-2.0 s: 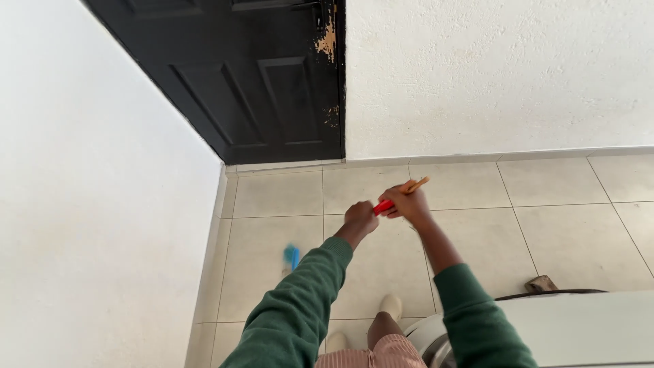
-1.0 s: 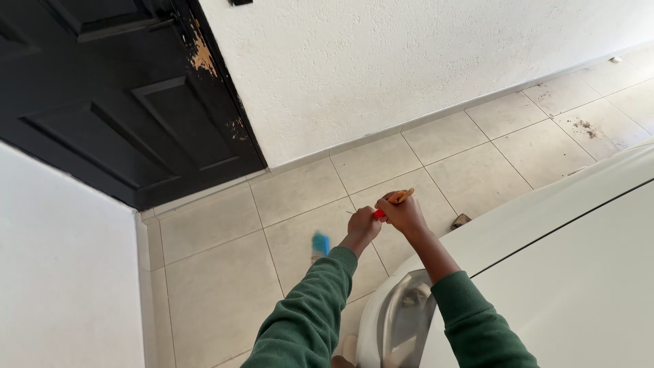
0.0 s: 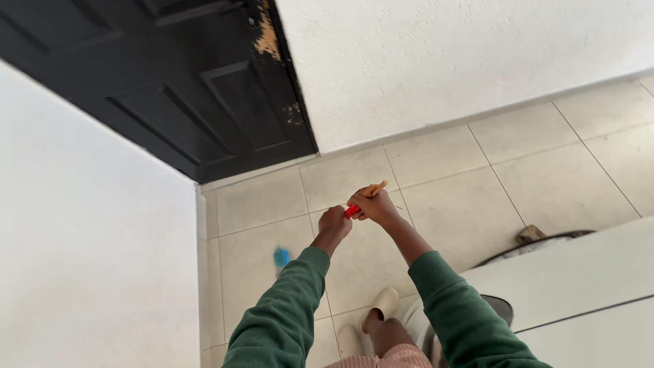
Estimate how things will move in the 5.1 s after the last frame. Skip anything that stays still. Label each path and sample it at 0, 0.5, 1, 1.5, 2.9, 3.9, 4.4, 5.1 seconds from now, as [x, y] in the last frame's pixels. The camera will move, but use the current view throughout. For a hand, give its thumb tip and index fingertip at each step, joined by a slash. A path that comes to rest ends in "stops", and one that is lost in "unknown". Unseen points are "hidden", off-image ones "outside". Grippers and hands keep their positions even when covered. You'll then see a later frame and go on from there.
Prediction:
broom with red handle and blue head: [350, 212] [399, 202] [433, 168] [386, 156] [425, 162] [438, 155] [457, 122] [420, 139]
left hand: [346, 220]/[344, 223] [395, 209]/[391, 213] [440, 171]/[430, 179] [390, 162]/[379, 164] [422, 173]/[412, 173] [438, 162]/[431, 170] [457, 131]/[451, 136] [425, 147]/[421, 150]
right hand: [351, 197]/[350, 204] [401, 185]/[400, 190] [438, 153]/[440, 158] [391, 140]/[390, 144] [439, 142]/[434, 147] [444, 138]/[445, 142] [466, 101]/[467, 105] [429, 125]/[429, 128]

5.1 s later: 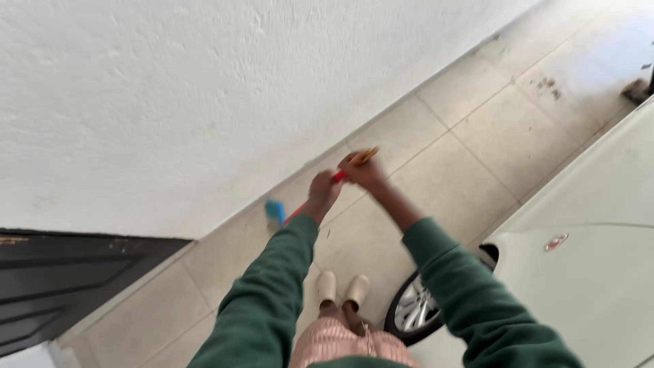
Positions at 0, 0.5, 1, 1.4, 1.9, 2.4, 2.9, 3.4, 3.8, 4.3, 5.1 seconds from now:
broom with red handle and blue head: [337, 177] [359, 165] [357, 167] [363, 168] [381, 143] [346, 168] [350, 168] [346, 169] [347, 178] [351, 162] [365, 160]
left hand: [345, 179]/[342, 182] [363, 166]/[359, 169] [361, 172]/[351, 174] [364, 175]/[359, 178] [385, 145]/[379, 149] [357, 149]/[354, 142] [348, 142]/[353, 137] [354, 155]/[348, 142] [348, 155]/[349, 151] [357, 161]/[357, 152] [372, 156]/[364, 145]
right hand: [341, 165]/[342, 167] [362, 154]/[363, 157] [358, 149]/[361, 153] [363, 158]/[366, 161] [385, 128]/[393, 132] [340, 146]/[346, 141] [345, 141]/[354, 139] [340, 143]/[347, 140] [336, 154]/[345, 149] [346, 152]/[355, 149] [366, 149]/[369, 147]

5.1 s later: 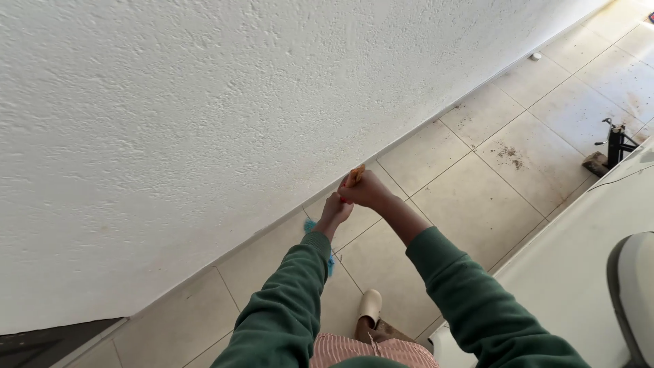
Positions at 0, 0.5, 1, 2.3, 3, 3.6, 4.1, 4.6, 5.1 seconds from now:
broom with red handle and blue head: [342, 200] [373, 194] [393, 167] [385, 173] [435, 230] [439, 276] [443, 267] [470, 263] [482, 256]
left hand: [352, 197]/[346, 186] [380, 194]/[375, 194] [400, 169]/[396, 170] [392, 178]/[390, 184] [443, 242]/[443, 241] [442, 293]/[434, 286] [445, 275]/[444, 276] [471, 270]/[468, 270] [482, 262]/[473, 262]
right hand: [341, 191]/[344, 189] [374, 184]/[377, 184] [389, 153]/[395, 153] [386, 161]/[390, 162] [437, 220]/[441, 215] [453, 262]/[457, 267] [455, 259]/[457, 262] [489, 257]/[487, 259] [503, 251]/[500, 253]

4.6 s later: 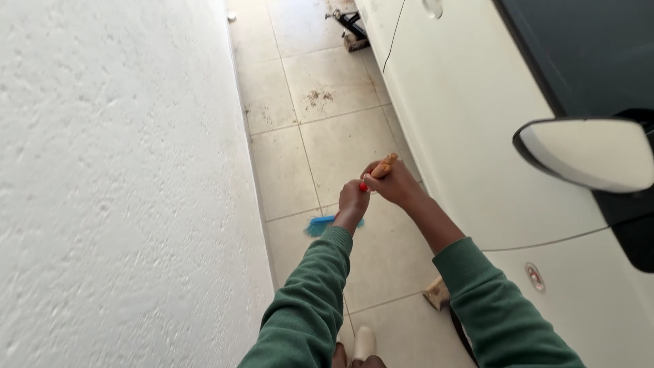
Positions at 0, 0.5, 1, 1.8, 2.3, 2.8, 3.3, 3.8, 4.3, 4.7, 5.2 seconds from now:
broom with red handle and blue head: [363, 187] [361, 173] [360, 160] [409, 168] [375, 151] [348, 129] [324, 100] [297, 130] [297, 89] [296, 63] [262, 73]
left hand: [368, 185]/[367, 186] [366, 171]/[363, 177] [366, 156]/[364, 161] [414, 171]/[408, 176] [377, 154]/[374, 159] [352, 131]/[351, 137] [330, 104]/[327, 112] [307, 135]/[305, 136] [305, 94]/[303, 103] [303, 73]/[300, 78] [276, 87]/[267, 95]
right hand: [365, 176]/[367, 177] [366, 161]/[366, 164] [366, 158]/[366, 155] [412, 151]/[413, 151] [377, 134]/[378, 137] [350, 120]/[351, 119] [320, 77]/[324, 82] [292, 110]/[295, 111] [292, 66]/[299, 66] [290, 37]/[293, 39] [242, 35]/[254, 41]

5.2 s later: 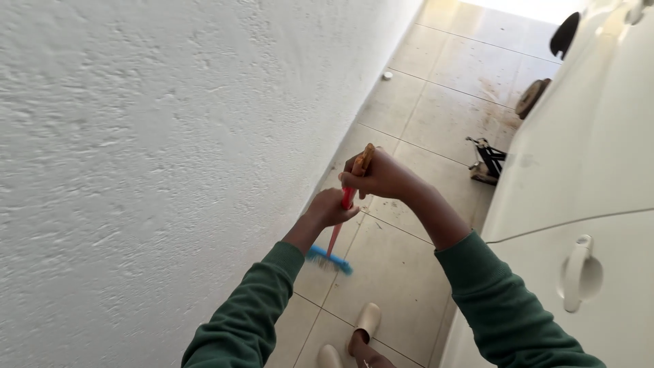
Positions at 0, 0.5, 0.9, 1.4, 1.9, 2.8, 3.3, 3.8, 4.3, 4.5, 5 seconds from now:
broom with red handle and blue head: [346, 202] [314, 206] [330, 183] [346, 146] [366, 108] [402, 153] [422, 164] [475, 192] [525, 257] [508, 261] [497, 235]
left hand: [358, 209]/[344, 209] [324, 214]/[318, 212] [337, 189]/[332, 189] [358, 153]/[357, 152] [380, 112]/[370, 124] [405, 167]/[406, 168] [427, 174]/[424, 177] [474, 204]/[465, 203] [525, 272]/[510, 269] [511, 272]/[496, 270] [489, 243]/[480, 240]
right hand: [340, 177]/[351, 185] [311, 187]/[314, 185] [328, 163]/[333, 164] [338, 139]/[340, 137] [367, 83]/[367, 87] [406, 137]/[403, 138] [426, 154]/[426, 154] [497, 168]/[493, 180] [557, 236]/[550, 244] [535, 244]/[532, 260] [529, 233]/[515, 233]

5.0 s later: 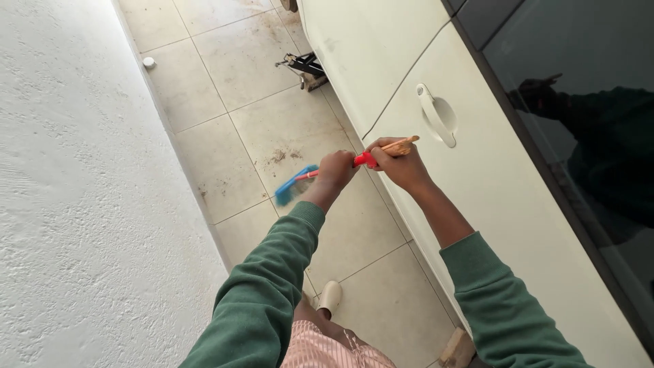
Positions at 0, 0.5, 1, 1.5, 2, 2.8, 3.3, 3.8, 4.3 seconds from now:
broom with red handle and blue head: [359, 160] [361, 145] [392, 161] [348, 163] [306, 155] [298, 154] [261, 146] [226, 124] [245, 97]
left hand: [359, 164]/[352, 167] [367, 151]/[355, 151] [399, 164]/[387, 171] [355, 167]/[348, 172] [313, 156]/[306, 161] [302, 153]/[299, 153] [269, 145]/[271, 147] [240, 134]/[242, 133] [253, 94]/[253, 98]
right hand: [375, 150]/[367, 157] [373, 127]/[370, 130] [402, 140]/[405, 150] [352, 145]/[362, 156] [312, 141]/[313, 148] [295, 140]/[297, 144] [260, 134]/[258, 138] [226, 121]/[226, 124] [239, 72]/[241, 77]

